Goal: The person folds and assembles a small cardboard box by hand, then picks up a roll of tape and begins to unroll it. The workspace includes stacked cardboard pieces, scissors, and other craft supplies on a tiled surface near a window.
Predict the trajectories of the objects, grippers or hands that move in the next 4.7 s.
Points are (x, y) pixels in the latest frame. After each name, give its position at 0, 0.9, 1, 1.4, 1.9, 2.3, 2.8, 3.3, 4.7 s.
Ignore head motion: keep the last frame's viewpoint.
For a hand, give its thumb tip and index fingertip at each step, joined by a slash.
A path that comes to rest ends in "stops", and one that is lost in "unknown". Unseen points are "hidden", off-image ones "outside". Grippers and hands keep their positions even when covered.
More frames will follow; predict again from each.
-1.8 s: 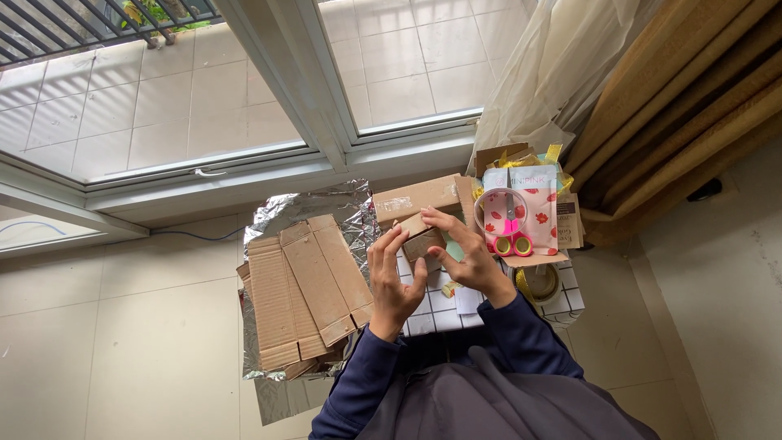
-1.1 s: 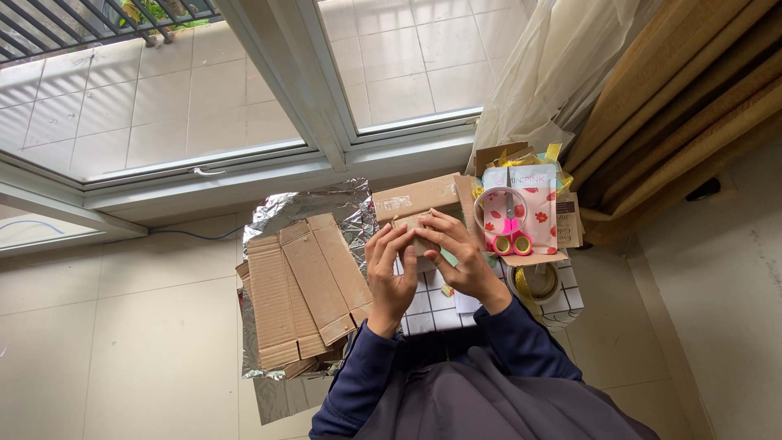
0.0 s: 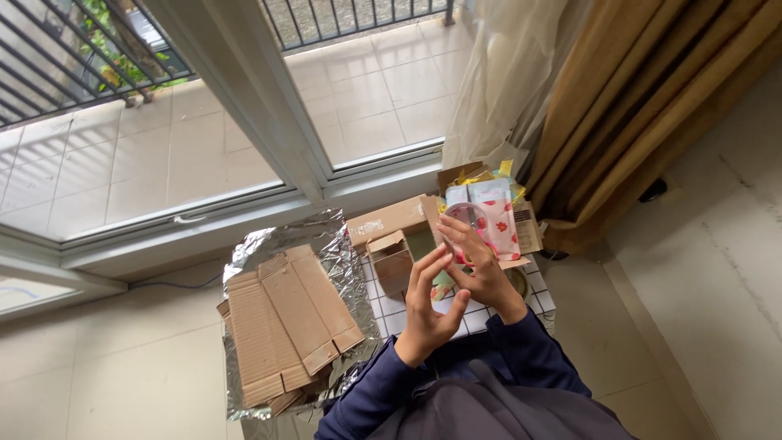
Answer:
roll of white tape: (466, 227) (464, 227) (465, 227) (468, 229) (481, 226) (448, 238) (395, 264) (409, 281) (410, 308)
left hand: (467, 289)/(450, 255) (472, 242)/(446, 212) (471, 242)/(447, 212) (475, 247)/(450, 210) (496, 253)/(458, 211) (470, 269)/(421, 225) (417, 288)/(357, 245) (391, 300)/(384, 268) (410, 311)/(402, 305)
right hand: (439, 261)/(434, 227) (471, 232)/(469, 212) (471, 230)/(467, 210) (484, 224)/(474, 207) (505, 219)/(493, 201) (477, 228)/(463, 212) (418, 295)/(410, 274) (445, 273)/(425, 258) (421, 310)/(422, 300)

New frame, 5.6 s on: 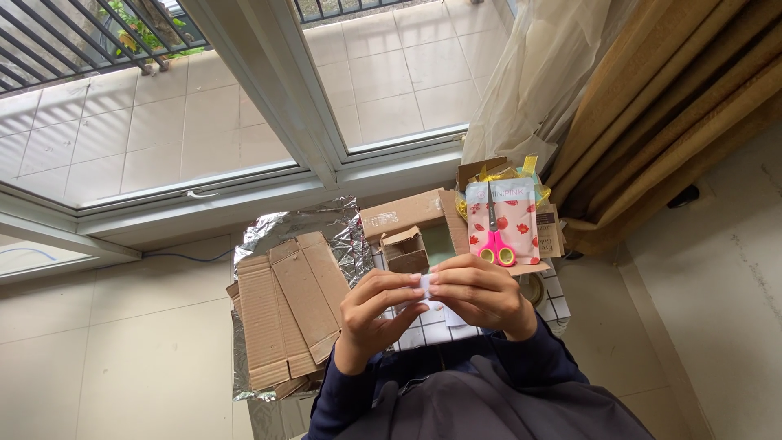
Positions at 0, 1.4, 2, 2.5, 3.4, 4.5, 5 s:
right hand: (426, 290)/(429, 293) (428, 303)/(440, 299) (428, 303)/(433, 301) (428, 306)/(433, 302) (424, 309)/(435, 304) (426, 310)/(442, 304) (426, 310)/(441, 303)

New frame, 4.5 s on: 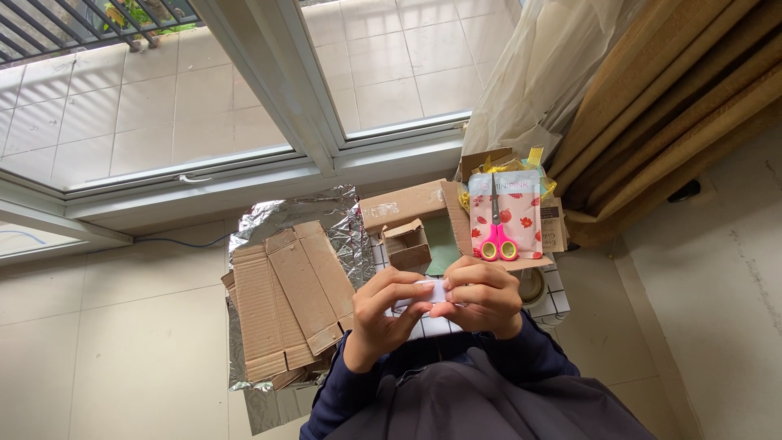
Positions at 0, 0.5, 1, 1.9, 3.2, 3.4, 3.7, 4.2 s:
right hand: (430, 306)/(446, 300) (430, 306)/(446, 298) (432, 302)/(451, 297) (442, 305)/(464, 302) (437, 300)/(448, 291) (431, 306)/(440, 297) (435, 311)/(433, 297) (438, 299)/(447, 287)

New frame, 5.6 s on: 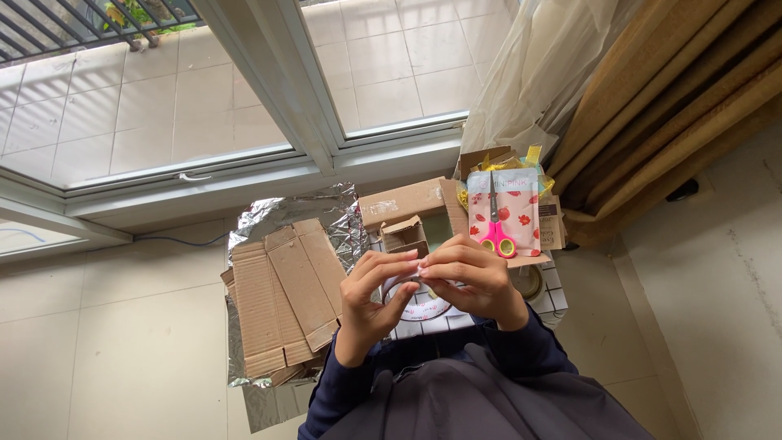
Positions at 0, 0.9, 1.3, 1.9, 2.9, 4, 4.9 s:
left hand: (417, 280)/(419, 266) (422, 287)/(423, 277) (412, 288)/(414, 279) (424, 297)/(421, 282) (426, 302)/(419, 275) (423, 302)/(416, 288) (428, 298)/(422, 291)
right hand: (420, 274)/(421, 280) (424, 286)/(426, 288) (435, 286)/(438, 281) (426, 291)/(428, 293) (429, 300)/(433, 300) (429, 303)/(433, 303) (430, 300)/(435, 295)

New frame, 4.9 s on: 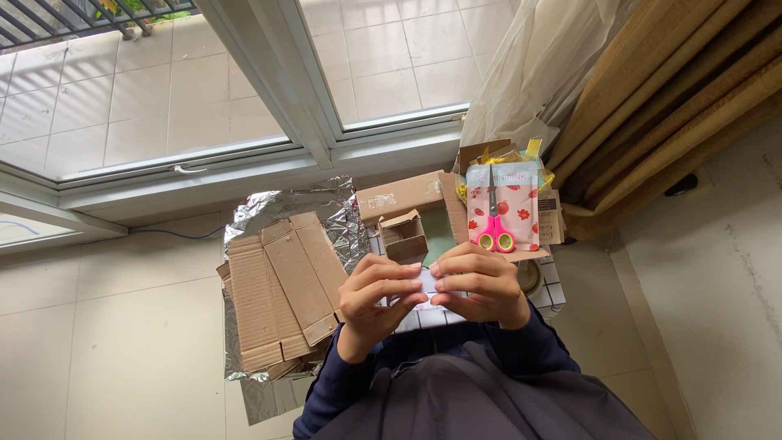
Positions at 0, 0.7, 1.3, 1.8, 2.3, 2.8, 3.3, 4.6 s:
left hand: (427, 293)/(421, 286) (423, 291)/(416, 276) (431, 293)/(427, 285) (425, 292)/(421, 274) (429, 294)/(428, 286) (426, 293)/(417, 269) (428, 298)/(421, 278) (433, 300)/(426, 284)
right hand: (430, 295)/(434, 290) (446, 291)/(447, 281) (429, 301)/(428, 295) (446, 287)/(446, 278) (427, 302)/(429, 294) (452, 296)/(453, 282) (439, 305)/(440, 294) (431, 310)/(440, 304)

